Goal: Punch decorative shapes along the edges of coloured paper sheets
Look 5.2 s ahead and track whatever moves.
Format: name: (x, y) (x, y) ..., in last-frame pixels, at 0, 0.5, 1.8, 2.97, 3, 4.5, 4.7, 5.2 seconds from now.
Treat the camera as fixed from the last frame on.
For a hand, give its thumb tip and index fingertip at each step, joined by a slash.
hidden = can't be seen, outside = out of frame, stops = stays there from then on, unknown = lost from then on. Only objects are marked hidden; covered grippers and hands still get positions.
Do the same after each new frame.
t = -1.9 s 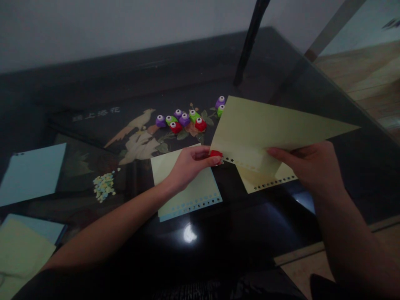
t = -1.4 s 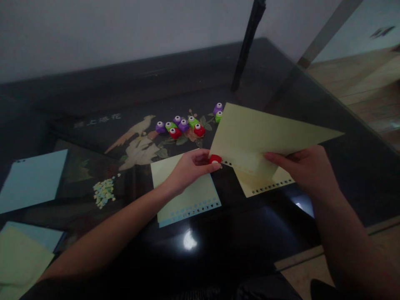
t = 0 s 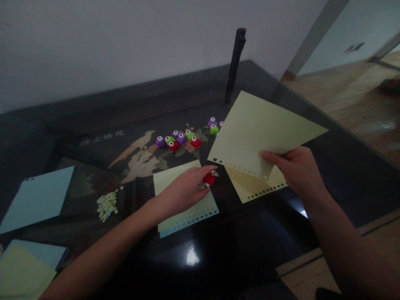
pale green paper sheet: (259, 135) (261, 135) (296, 114) (239, 155) (240, 155) (255, 171) stops
red craft punch: (209, 179) (213, 184) (213, 134) hidden hidden (214, 135) stops
left hand: (209, 188)/(218, 169) (209, 190)/(221, 173) (216, 136)/(214, 134) (212, 133)/(216, 127) (212, 133)/(216, 128) (222, 156)/(225, 154) (222, 157)/(225, 154) (223, 166)/(225, 162)
right hand: (260, 155)/(262, 150) (260, 155)/(263, 150) (280, 139)/(279, 137) (250, 167)/(247, 160) (251, 167)/(247, 159) (267, 166)/(262, 148) (267, 167)/(264, 149) (267, 161)/(266, 147)

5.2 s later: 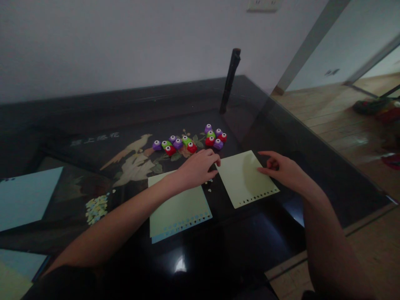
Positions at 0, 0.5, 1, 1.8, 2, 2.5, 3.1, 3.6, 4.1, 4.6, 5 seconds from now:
pale green paper sheet: (179, 203) (179, 203) (179, 203) (179, 203) (179, 203) (176, 200) (175, 202) (167, 189) (168, 166) (147, 158) (139, 152)
left hand: (217, 172)/(219, 168) (210, 187)/(212, 174) (208, 173)/(210, 171) (163, 195)/(159, 173) (164, 195)/(161, 172) (163, 195)/(159, 174) (155, 182)/(159, 177) (148, 173)/(150, 172) (158, 180)/(156, 187) (156, 182)/(147, 198) (156, 176)/(158, 175)
right hand: (258, 168)/(257, 155) (259, 166)/(258, 158) (262, 159)/(260, 155) (190, 179)/(186, 165) (191, 186)/(187, 168) (190, 185)/(185, 167) (191, 185)/(186, 169) (189, 175)/(186, 167) (191, 162)/(191, 160) (202, 146)/(201, 146) (192, 151)/(196, 147)

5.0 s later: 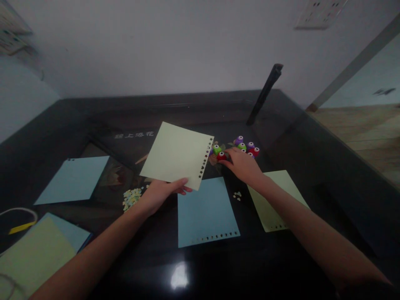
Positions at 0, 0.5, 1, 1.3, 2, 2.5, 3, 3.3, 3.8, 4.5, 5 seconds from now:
pale green paper sheet: (180, 155) (190, 157) (218, 157) (219, 159) (219, 158) (222, 159) stops
red craft punch: (221, 157) (227, 157) (248, 191) (248, 190) (245, 195) (242, 196) stops
left hand: (188, 179)/(188, 179) (199, 182)/(199, 186) (225, 185)/(224, 194) (225, 189)/(224, 201) (226, 190)/(225, 202) (228, 193)/(226, 205) stops
right hand: (222, 160)/(224, 156) (223, 163)/(225, 159) (244, 203)/(241, 184) (247, 195)/(242, 183) (243, 199)/(240, 190) (241, 201)/(238, 193) (239, 201)/(238, 193) (239, 200)/(237, 194) (239, 200)/(239, 197) stops

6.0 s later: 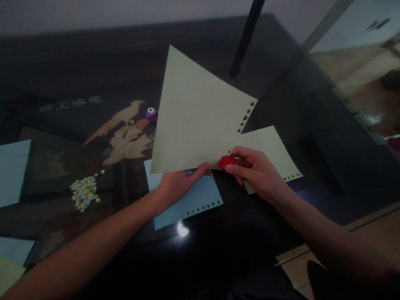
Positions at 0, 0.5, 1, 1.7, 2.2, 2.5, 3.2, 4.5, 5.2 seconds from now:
right hand: (222, 168)/(225, 163) (220, 169)/(220, 160) (221, 168)/(220, 157) (221, 167)/(220, 158) (224, 170)/(224, 153) (223, 171)/(221, 154) (225, 168)/(225, 157) (226, 171)/(225, 156) (225, 172)/(222, 156)

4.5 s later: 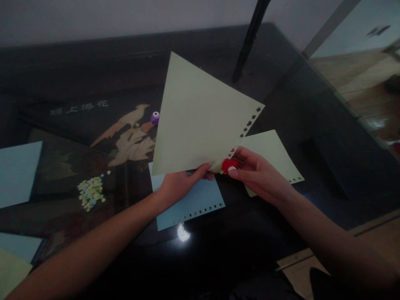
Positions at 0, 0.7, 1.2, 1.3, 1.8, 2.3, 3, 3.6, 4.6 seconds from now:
pale green paper sheet: (200, 119) (200, 118) (198, 118) (200, 119) (195, 116) (192, 116) (177, 115) (172, 114) (201, 126)
red craft punch: (229, 166) (231, 167) (232, 167) (232, 168) (229, 165) (234, 157) (251, 137) (248, 120) hidden
left hand: (208, 165)/(208, 182) (209, 166)/(209, 183) (210, 166)/(210, 184) (210, 166)/(210, 184) (207, 165)/(208, 181) (204, 161)/(206, 178) (195, 147)/(197, 159) (192, 144)/(193, 151) (207, 167)/(208, 182)
right hand: (228, 173)/(227, 158) (227, 174)/(224, 159) (228, 174)/(226, 159) (229, 173)/(227, 160) (227, 171)/(228, 157) (235, 159)/(232, 146) (249, 142)/(246, 130) (244, 126)/(242, 116) (223, 167)/(230, 171)

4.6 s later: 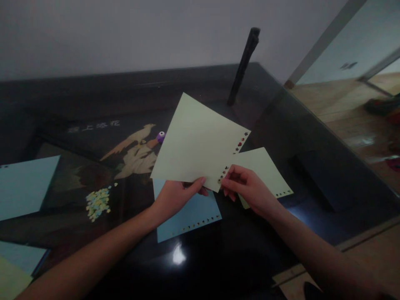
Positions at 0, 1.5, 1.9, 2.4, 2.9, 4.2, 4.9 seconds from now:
pale green paper sheet: (200, 144) (207, 161) (205, 162) (209, 159) (209, 160) (211, 163) (283, 147)
left hand: (205, 179)/(205, 193) (207, 190)/(195, 211) (207, 192)/(207, 189) (209, 193)/(206, 195) (207, 191)/(206, 195) (203, 186)/(204, 190) (215, 180)/(217, 181)
right hand: (219, 180)/(225, 183) (219, 180)/(222, 185) (214, 186)/(218, 191) (213, 190)/(216, 193) (212, 191)/(216, 194) (218, 184)/(222, 187) (288, 161)/(288, 166)

